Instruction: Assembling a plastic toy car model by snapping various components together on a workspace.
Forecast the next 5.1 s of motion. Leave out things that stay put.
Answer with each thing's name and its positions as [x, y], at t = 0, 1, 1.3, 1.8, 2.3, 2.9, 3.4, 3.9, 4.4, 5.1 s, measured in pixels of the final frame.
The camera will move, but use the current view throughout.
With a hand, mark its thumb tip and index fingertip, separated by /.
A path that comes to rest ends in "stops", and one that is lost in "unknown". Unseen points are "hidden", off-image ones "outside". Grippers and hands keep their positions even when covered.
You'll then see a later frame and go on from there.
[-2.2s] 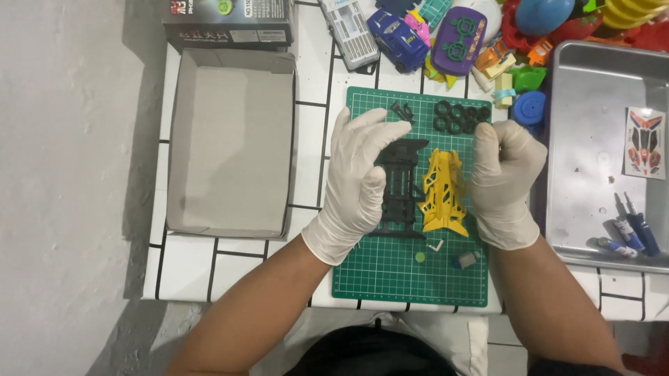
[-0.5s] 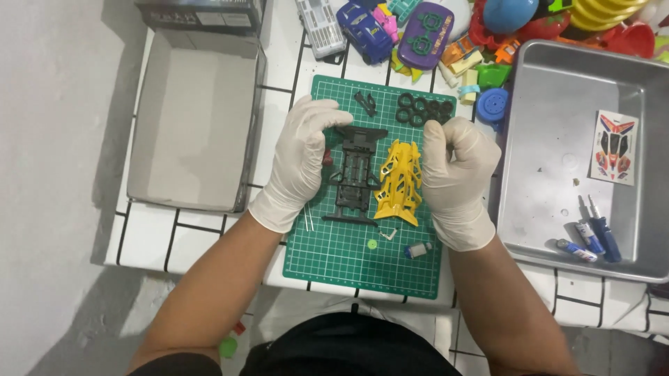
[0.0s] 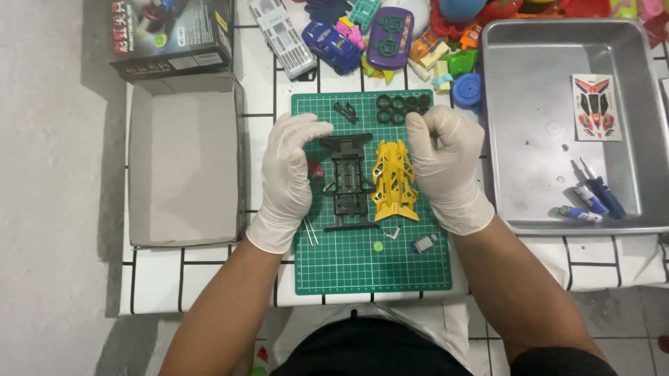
small L-shaped metal contact: [393, 235] [393, 235] [393, 235] [393, 235] [398, 234] [376, 150] [373, 159] [369, 160] [373, 159] [370, 168]
left hand: [289, 156]/[330, 131] [294, 163]/[330, 147] [291, 168]/[329, 149] [296, 166]/[331, 150] [299, 164]/[332, 148] [354, 175]/[353, 150] [362, 168]/[366, 165] [357, 168]/[361, 166] [376, 186]/[366, 151] [365, 173]/[365, 159]
right hand: [415, 107]/[420, 145] [405, 245]/[409, 235] [397, 245]/[402, 229] [406, 230]/[406, 232] [416, 230]/[414, 232] [381, 151]/[382, 154] [379, 154]/[379, 155] [377, 159]/[372, 145] [375, 157]/[377, 158] [378, 155]/[376, 163]

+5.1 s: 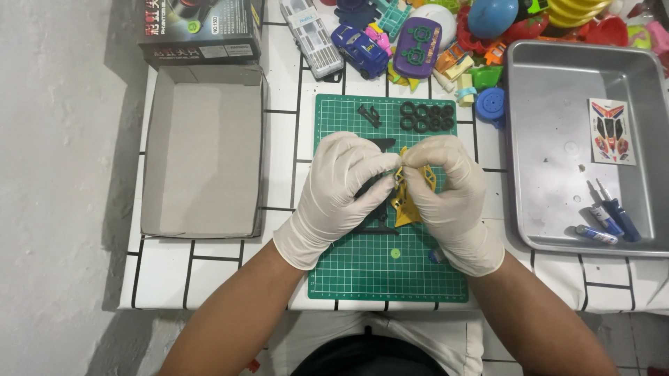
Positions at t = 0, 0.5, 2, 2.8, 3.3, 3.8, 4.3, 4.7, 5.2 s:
left hand: [397, 174]/[399, 160] [398, 175]/[403, 160] [402, 178]/[400, 168] [400, 175]/[401, 165] [399, 173]/[399, 154] [393, 169]/[398, 167] [385, 164]/[394, 164] [386, 165]/[393, 168] [369, 159]/[374, 144]
right hand: [409, 158]/[409, 165] [409, 158]/[408, 162] [409, 159]/[406, 167] [408, 157]/[404, 166] [414, 151]/[412, 158] [413, 153]/[407, 151] [394, 163]/[394, 163] [395, 163]/[394, 164] [399, 168]/[399, 165]

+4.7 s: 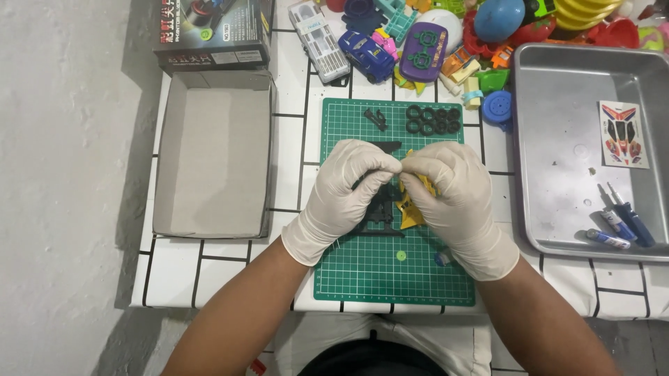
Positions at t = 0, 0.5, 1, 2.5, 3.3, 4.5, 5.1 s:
small L-shaped metal contact: [401, 171] [402, 170] [394, 195] [379, 203] [378, 208] stops
left hand: [393, 167]/[400, 169] [376, 162]/[381, 146] [378, 189]/[380, 159] [368, 187]/[382, 157] stops
right hand: [402, 165]/[401, 166] [406, 171]/[406, 167] [397, 194]/[396, 189] [388, 204]/[394, 203] [384, 205]/[385, 205] [398, 195]/[384, 184] [398, 198]/[385, 193]

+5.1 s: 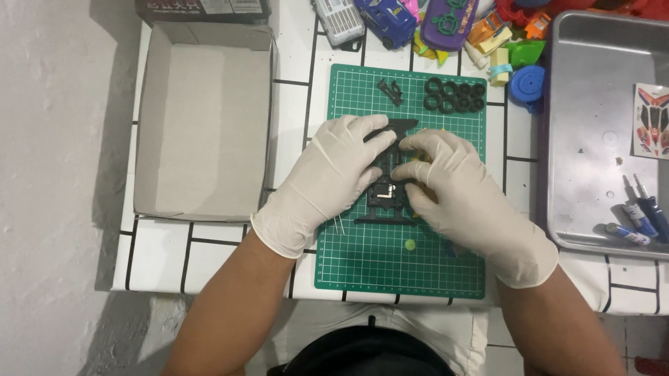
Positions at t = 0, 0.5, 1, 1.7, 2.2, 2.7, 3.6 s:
left hand: [376, 170]/[393, 136] [376, 170]/[393, 137] [391, 155]/[396, 129] [395, 157]/[401, 136] [397, 159]/[401, 142] [425, 191]/[431, 161] [425, 191]/[441, 182]
right hand: [412, 183]/[398, 177] [417, 182]/[398, 176] [432, 145]/[440, 155] [442, 259]/[443, 247] [422, 247]/[427, 241] [426, 198]/[433, 193] [428, 191]/[439, 183]

